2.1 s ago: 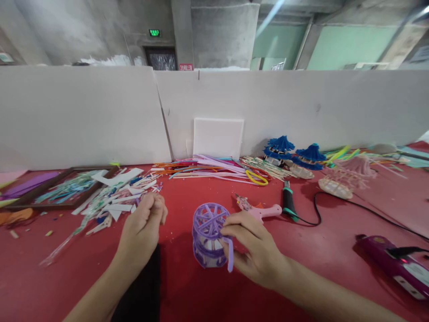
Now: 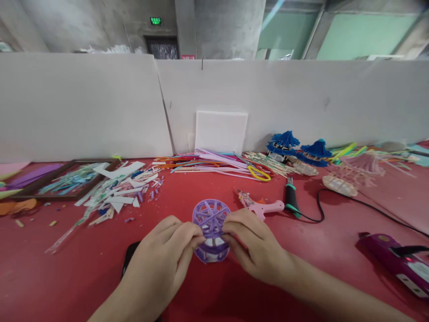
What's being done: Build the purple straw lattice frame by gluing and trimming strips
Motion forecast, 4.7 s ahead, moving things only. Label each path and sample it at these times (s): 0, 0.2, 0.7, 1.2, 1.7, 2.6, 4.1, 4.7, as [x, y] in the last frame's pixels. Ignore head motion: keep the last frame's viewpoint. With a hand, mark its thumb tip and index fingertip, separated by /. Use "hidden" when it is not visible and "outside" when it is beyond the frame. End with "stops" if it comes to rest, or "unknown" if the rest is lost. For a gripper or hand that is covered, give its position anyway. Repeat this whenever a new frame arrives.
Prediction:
left hand: [195, 234]/[199, 243] [197, 237]/[199, 244] [200, 236]/[209, 232] [199, 233]/[208, 234] [202, 237]/[208, 222] [181, 222]/[179, 237] [206, 228]/[201, 226] [203, 235]/[209, 237]
right hand: [229, 235]/[219, 235] [229, 233]/[220, 233] [228, 233]/[219, 231] [221, 235]/[214, 231] [220, 231]/[217, 233] [219, 234]/[217, 234] [223, 233]/[219, 225] [224, 235]/[218, 233]

